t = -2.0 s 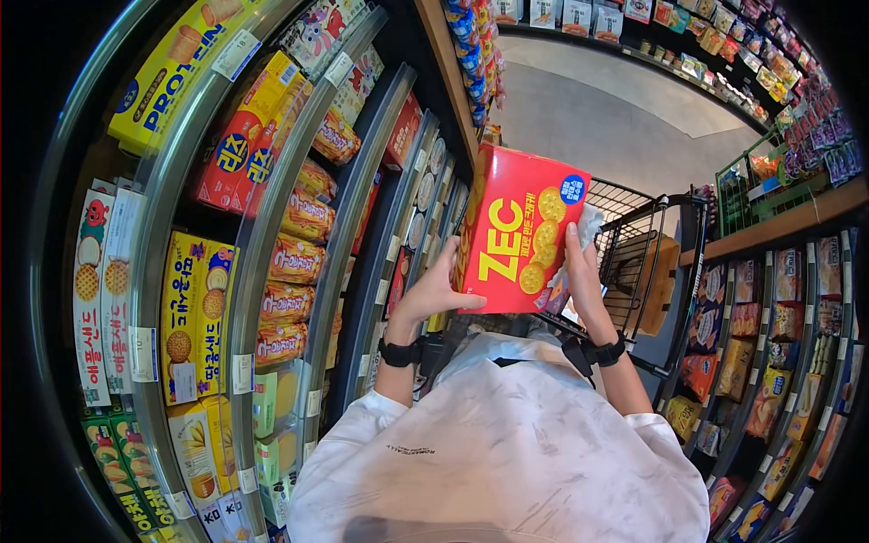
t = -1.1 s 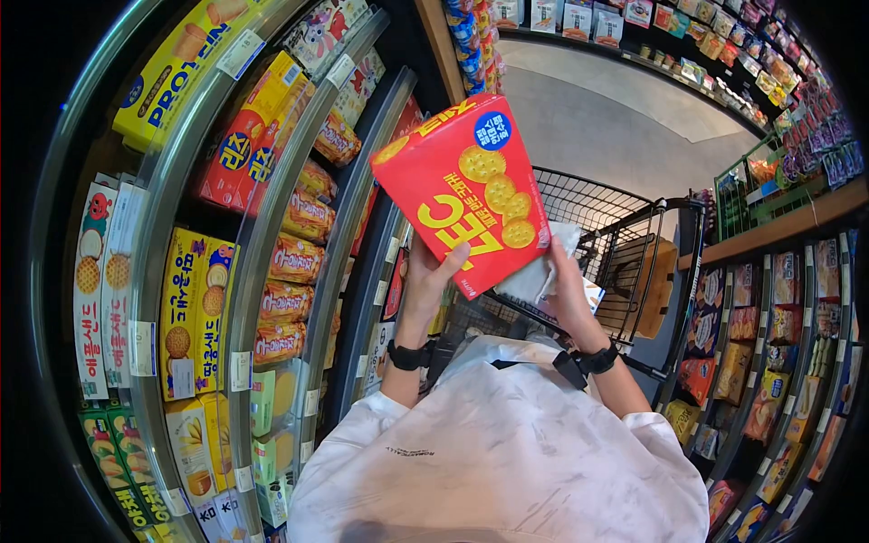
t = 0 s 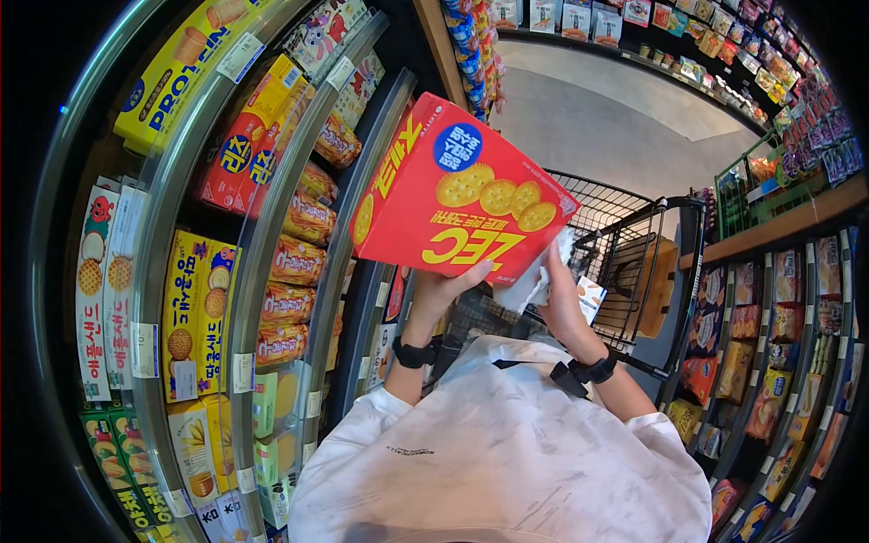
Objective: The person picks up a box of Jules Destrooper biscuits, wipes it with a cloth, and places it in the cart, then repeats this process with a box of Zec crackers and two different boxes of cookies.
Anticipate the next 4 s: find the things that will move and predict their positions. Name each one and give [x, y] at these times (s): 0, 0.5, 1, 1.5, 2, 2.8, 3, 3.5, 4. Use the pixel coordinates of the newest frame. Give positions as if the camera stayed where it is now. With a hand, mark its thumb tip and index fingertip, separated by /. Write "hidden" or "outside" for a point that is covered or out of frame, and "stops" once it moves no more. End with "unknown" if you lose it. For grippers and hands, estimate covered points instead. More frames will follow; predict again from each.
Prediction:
red ZEC cracker box: [464, 197] [462, 194] [451, 191] [487, 199] [497, 226] [505, 248] [518, 239] [484, 242] [513, 246]
white cloth: [539, 276] [527, 239] [523, 246] [500, 266] [545, 203] [556, 197] [552, 217] [574, 227] [598, 228]
left hand: [486, 265]/[471, 235] [475, 249]/[456, 215] [441, 232]/[434, 209] [460, 249]/[465, 220] [493, 274]/[485, 232] [519, 288]/[504, 248] [514, 290]/[497, 245] [463, 280]/[457, 249] [472, 261]/[467, 233]
right hand: [558, 242]/[532, 238] [517, 283]/[515, 234] [521, 289]/[507, 242] [497, 320]/[475, 271] [529, 254]/[525, 200] [550, 222]/[550, 178] [544, 256]/[537, 210] [588, 221]/[565, 223] [606, 217]/[577, 209]

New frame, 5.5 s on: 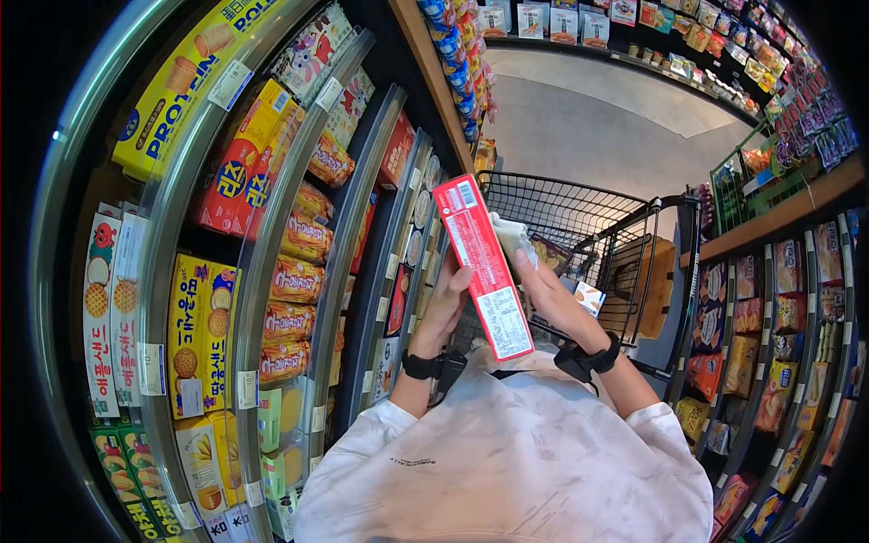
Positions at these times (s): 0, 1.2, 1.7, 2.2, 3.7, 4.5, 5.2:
red ZEC cracker box: [485, 266] [473, 264] [464, 255] [440, 247] [510, 260] [537, 274] [546, 271]
white cloth: [513, 242] [506, 250] [509, 257] [512, 267] [561, 284] [594, 229] [589, 242]
left hand: [470, 272]/[472, 236] [444, 256]/[475, 235] [445, 262]/[439, 218] [403, 248]/[423, 222] [465, 246]/[486, 231] [519, 316]/[508, 258] [536, 293]/[537, 249]
right hand: [522, 253]/[498, 250] [520, 277]/[495, 237] [523, 281]/[499, 258] [521, 282]/[508, 279] [563, 261]/[533, 271] [615, 228]/[587, 225] [611, 262]/[587, 242]

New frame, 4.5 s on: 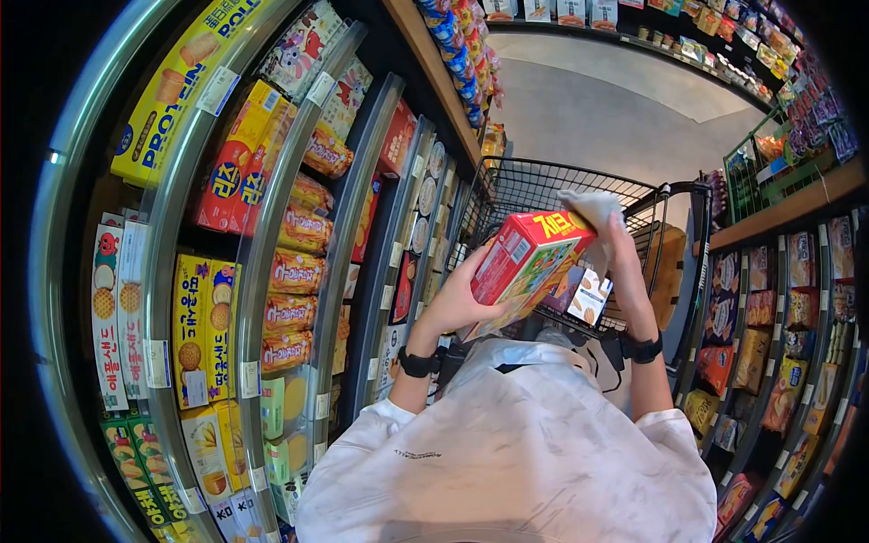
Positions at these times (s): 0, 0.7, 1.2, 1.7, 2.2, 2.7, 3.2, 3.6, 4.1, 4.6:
red ZEC cracker box: [530, 265] [544, 260] [530, 212] [593, 244] [590, 270] [578, 279] stops
white cloth: [593, 217] [570, 234] [648, 296] [648, 312] [653, 325] [614, 291] [597, 286] [617, 309] [634, 266] [607, 263]
black wire shopping cart: [563, 240] [563, 240] [563, 240] [563, 240] [563, 240] [563, 240] [563, 240] [563, 240] [569, 251] [562, 267]
left hand: [513, 308]/[502, 247] [533, 283]/[534, 238] [533, 221]/[524, 199] [597, 253]/[585, 231] [591, 272]/[578, 255] [465, 270]/[445, 259] [475, 288]/[444, 275] [478, 275]/[441, 264] [472, 290]/[440, 278] [424, 270]/[428, 261]
right hand: [613, 216]/[586, 213] [606, 254]/[582, 231] [695, 285]/[669, 276] [700, 305]/[674, 294] [705, 318]/[681, 309] [641, 266]/[618, 274] [612, 265]/[596, 279] [640, 282]/[626, 294] [651, 246]/[644, 257] [629, 248]/[631, 246]

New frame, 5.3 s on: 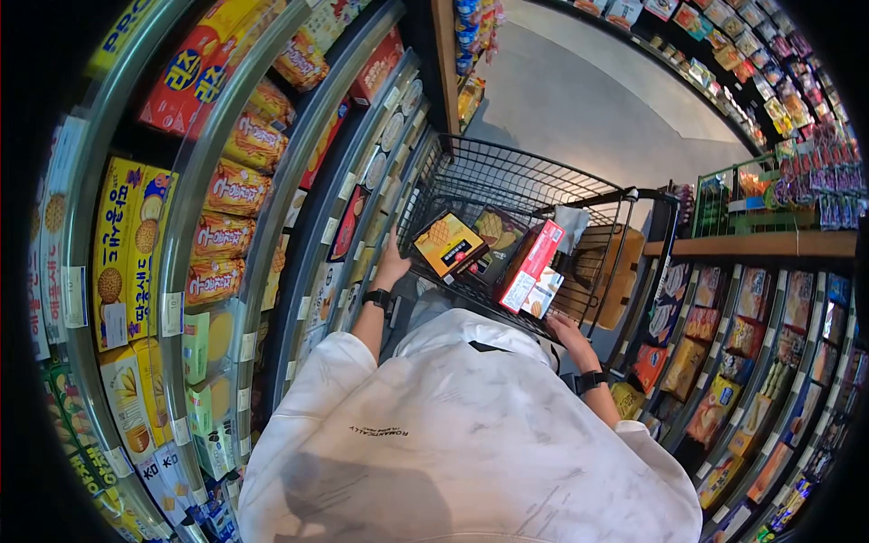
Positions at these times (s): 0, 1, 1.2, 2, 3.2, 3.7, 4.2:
black wire shopping cart: [523, 231] [509, 270] stops
yellow and brown cookie box: [449, 246] [449, 246] [449, 246] [449, 246] [447, 281] [420, 294] [416, 311]
left hand: [412, 258]/[392, 219] [408, 316]/[385, 281] [407, 325]/[384, 291] [398, 332]/[376, 301] [455, 308]/[457, 280] [372, 326]/[369, 297] [362, 361]/[371, 342]
right hand: [549, 320]/[546, 317] [562, 342]/[559, 339] [568, 330]/[568, 321] [538, 324]/[540, 311] [497, 299]/[499, 288] [455, 328]/[438, 288] [456, 346]/[454, 325]

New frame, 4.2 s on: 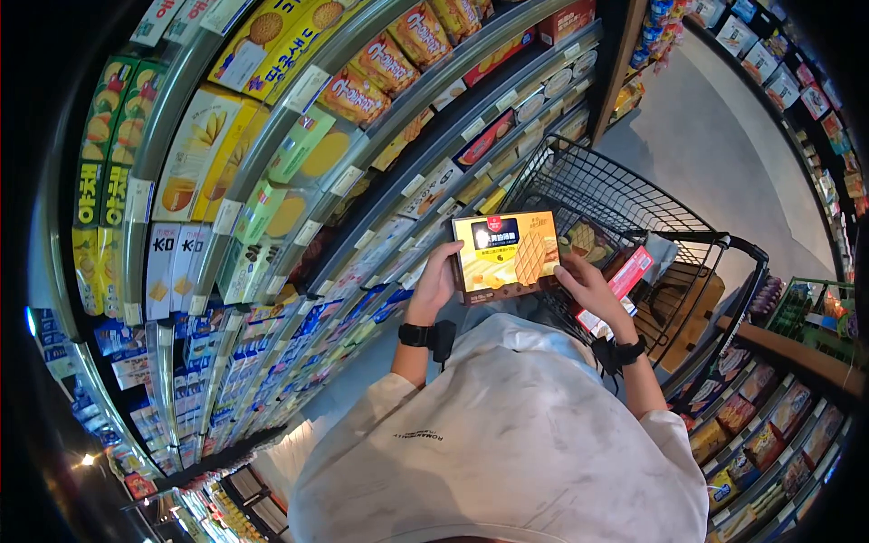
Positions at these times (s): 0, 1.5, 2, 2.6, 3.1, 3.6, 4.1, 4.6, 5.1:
yellow and brown cookie box: [506, 254] [406, 167] [400, 163] [399, 160] [400, 155] [407, 147] stops
green and brown cookie box: [584, 242] [584, 242] [584, 242] [584, 242] [584, 242] [584, 242] [584, 242] [584, 242] [575, 257]
left hand: [457, 243]/[471, 235] [385, 204]/[369, 192] [381, 204]/[361, 194] [374, 198]/[356, 189] [378, 186]/[370, 182] [378, 177]/[371, 173] stops
right hand: [557, 272]/[559, 258] [549, 281]/[549, 272] [549, 299]/[549, 291] [548, 302]/[547, 295] [543, 301]/[542, 296] [549, 302]/[548, 295] [550, 303]/[549, 298] [604, 282]/[601, 280] [589, 247]/[593, 252]

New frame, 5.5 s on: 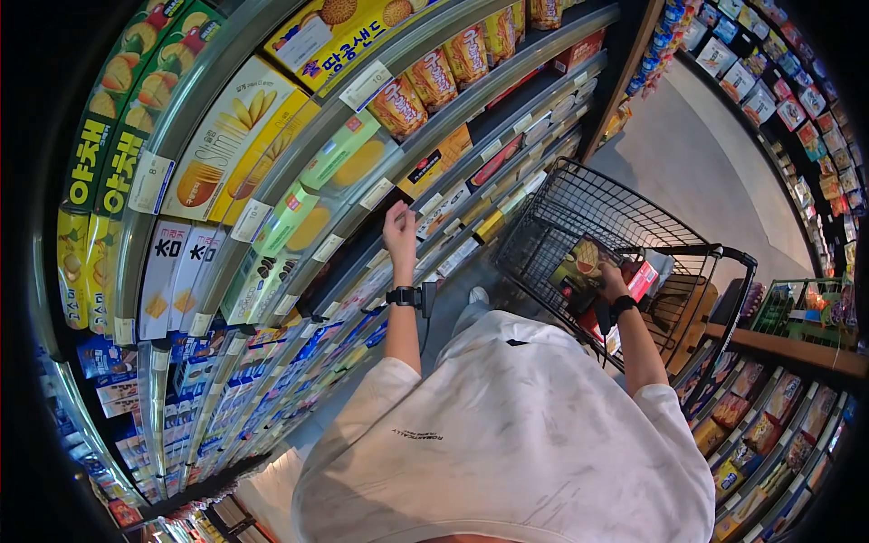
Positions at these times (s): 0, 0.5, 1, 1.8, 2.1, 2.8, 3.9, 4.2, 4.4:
green and brown cookie box: [584, 270] [577, 265] [571, 251] [551, 258] [535, 275] [581, 250] [419, 258] [373, 258] [367, 256]
left hand: [410, 210]/[402, 201] [411, 256]/[410, 249] [407, 270]/[407, 264] [538, 278]/[543, 216] [522, 286]/[527, 258] [557, 285]/[573, 253] [399, 277]/[391, 264] [356, 282]/[348, 279] [352, 280]/[341, 276]
right hand: [598, 262]/[596, 264] [584, 294]/[584, 274] [572, 252]/[577, 254] [576, 279]/[582, 254] [559, 294]/[557, 267] [593, 255]/[588, 251] [576, 247]/[568, 244] [566, 254]/[555, 255] [563, 255]/[553, 256]

